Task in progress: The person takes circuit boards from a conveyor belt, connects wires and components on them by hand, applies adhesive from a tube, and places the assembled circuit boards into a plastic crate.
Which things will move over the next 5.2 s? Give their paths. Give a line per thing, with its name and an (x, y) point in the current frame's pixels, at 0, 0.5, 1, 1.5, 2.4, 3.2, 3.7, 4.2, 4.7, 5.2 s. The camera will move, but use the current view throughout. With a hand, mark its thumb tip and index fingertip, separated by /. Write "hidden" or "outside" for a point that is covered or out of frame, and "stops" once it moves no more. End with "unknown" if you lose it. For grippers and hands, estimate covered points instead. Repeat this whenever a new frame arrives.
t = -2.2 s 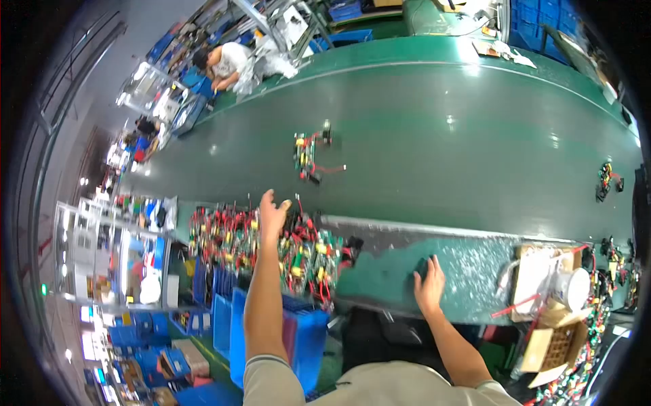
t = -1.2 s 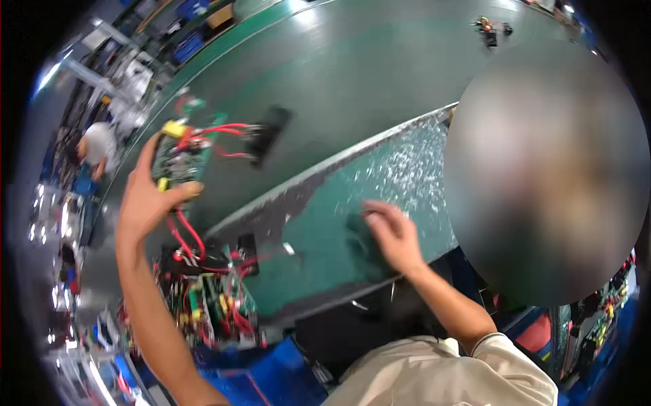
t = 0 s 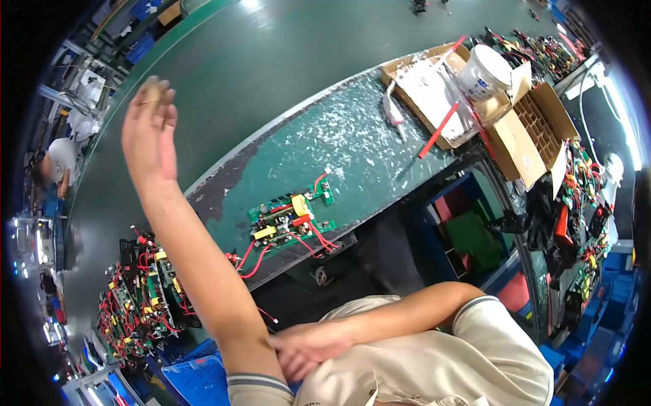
green circuit board with red wires: (288, 218) (296, 216) (288, 208) (288, 206) (297, 208) (305, 203) (315, 202) (320, 204) (301, 209) (286, 213)
left hand: (157, 92)/(160, 86) (322, 186)/(321, 171) (296, 165)/(299, 149) (284, 205)/(280, 187) (306, 177)/(306, 166) (312, 185)/(316, 179) (315, 183)/(317, 175) (324, 183)/(323, 179) (320, 188)/(306, 176) (281, 177)/(260, 160)
right hand: (268, 338)/(260, 358) (341, 263)/(338, 247) (370, 201)/(352, 185) (355, 169)/(346, 159) (314, 169)/(313, 171) (330, 189)/(316, 172) (331, 188)/(317, 171) (331, 187)/(319, 172) (336, 180)/(321, 168) (330, 177)/(320, 164)

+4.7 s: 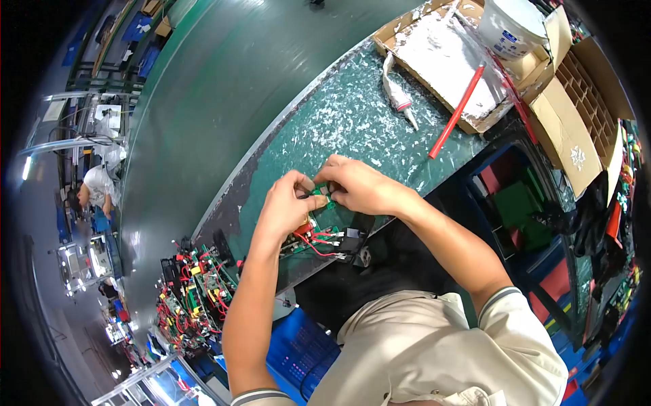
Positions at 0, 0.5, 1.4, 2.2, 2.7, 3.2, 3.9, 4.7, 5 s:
green circuit board with red wires: (303, 229) (292, 232) (253, 256) (254, 250) (259, 248) (266, 249) (267, 230) stops
left hand: (322, 201)/(308, 189) (257, 222)/(241, 199) (231, 311)/(227, 303) (266, 301)/(255, 287) (268, 293)/(251, 283) (239, 247)/(238, 233) (256, 239)/(254, 227) (259, 240)/(255, 233) (261, 241)/(257, 232)
right hand: (337, 193)/(318, 182) (329, 191)/(318, 176) (271, 308)/(279, 303) (242, 280)/(247, 275) (262, 284)/(267, 281) (249, 248)/(245, 243) (256, 245)/(245, 241) (264, 248)/(250, 242) (264, 247)/(254, 242)

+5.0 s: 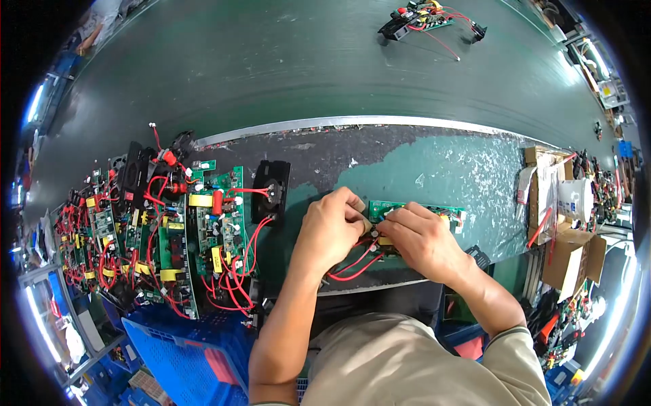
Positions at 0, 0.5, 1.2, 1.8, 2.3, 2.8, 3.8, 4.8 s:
green circuit board with red wires: (405, 219) (425, 225) (425, 244) (409, 235) (400, 222) (399, 218) (417, 214) (358, 386)
white adhesive tube: (524, 185) (524, 185) (542, 185) (455, 199) (425, 224) (416, 227) (414, 270) hidden
left hand: (360, 225)/(356, 209) (360, 224)/(357, 216) (384, 251)/(382, 215) (363, 225)/(367, 213) (364, 216)/(364, 209) (363, 215)/(361, 210) (366, 218)/(360, 196) (326, 396)/outside
right hand: (393, 242)/(386, 231) (385, 243)/(376, 228) (552, 183)/(542, 170) (470, 190)/(447, 179) (420, 220)/(413, 205) (415, 229)/(404, 206) (421, 259)/(402, 237) (503, 195)/(509, 172)

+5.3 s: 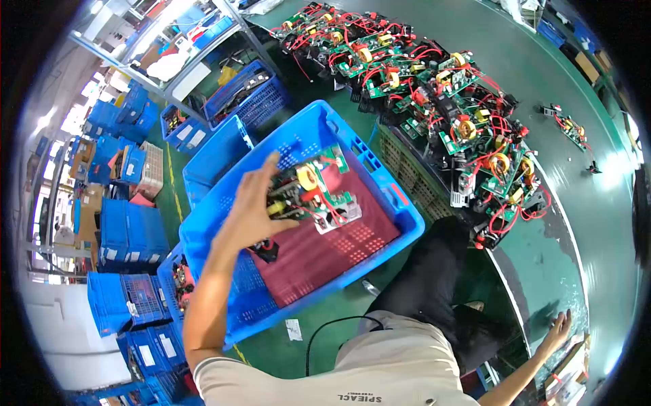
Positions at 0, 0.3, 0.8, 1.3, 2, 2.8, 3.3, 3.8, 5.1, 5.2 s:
green circuit board with red wires: (308, 190) (320, 181) (318, 181) hidden hidden hidden hidden hidden hidden hidden
green circuit board with red wires: (572, 130) (572, 130) (572, 130) (572, 130) (556, 103) (610, 249) (586, 288) (586, 285) (572, 303) (577, 304)
left hand: (292, 224)/(273, 155) (313, 201)/(307, 165) (321, 189)/(308, 167) (461, 59)/(463, 43) (516, 81)/(520, 70) (594, 236)/(602, 220) (550, 349)/(565, 335) (555, 387)/(569, 375) (532, 348)/(542, 345) (557, 319)/(569, 312)
right hand: (562, 315)/(568, 308) (563, 319)/(571, 314) (525, 223)/(540, 194) (614, 274)/(635, 252) (579, 305)/(591, 285) (550, 340)/(553, 333) (579, 292)/(586, 287) (587, 284)/(582, 286) (558, 308)/(561, 302) (561, 308)/(565, 302)

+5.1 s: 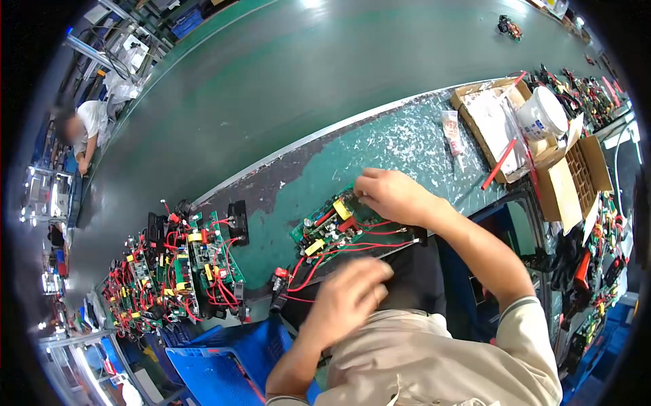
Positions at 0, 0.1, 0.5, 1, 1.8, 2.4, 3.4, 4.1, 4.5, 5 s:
green circuit board with red wires: (331, 223) (332, 217) (336, 222) (351, 224) (373, 217) (382, 211) (369, 214) (327, 251) (298, 255) (294, 243)
left hand: (380, 292)/(386, 272) (355, 242)/(353, 217) (359, 199)/(360, 170) (355, 196)/(355, 187) (366, 197)/(368, 189) (368, 196)/(366, 189) (372, 191)/(356, 183) (264, 219)/(251, 197) (274, 307)/(269, 296) (276, 284)/(267, 274)
right hand: (366, 203)/(361, 194) (365, 200)/(360, 190) (373, 190)/(369, 188) (363, 187)/(363, 182) (381, 205)/(379, 191) (379, 202)/(381, 194) (380, 201)/(382, 190) (335, 308)/(337, 294) (289, 300)/(291, 301) (269, 273)/(277, 276)

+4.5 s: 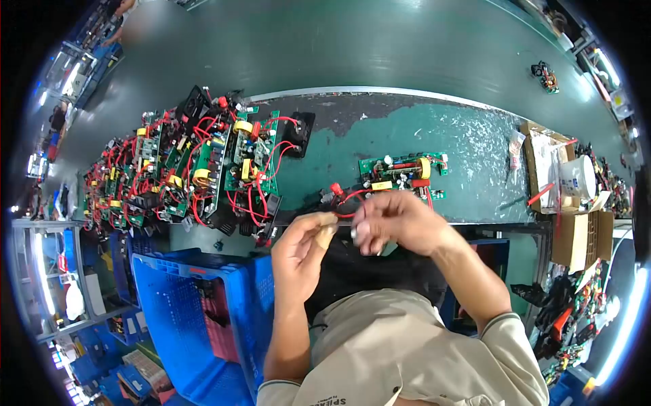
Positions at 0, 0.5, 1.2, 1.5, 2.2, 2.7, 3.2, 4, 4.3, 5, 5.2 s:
left hand: (328, 231)/(327, 216) (340, 206)/(332, 191) (348, 166)/(354, 159) (351, 173)/(354, 169) (355, 179)/(353, 168) (353, 179)/(353, 167) (353, 180)/(352, 166) (350, 178)/(352, 166) (349, 178)/(351, 165) (351, 178)/(350, 165) (355, 181)/(350, 168)
right hand: (360, 226)/(355, 230) (346, 188)/(349, 197) (370, 171)/(371, 165) (373, 177)/(371, 169) (371, 180)/(371, 173) stops

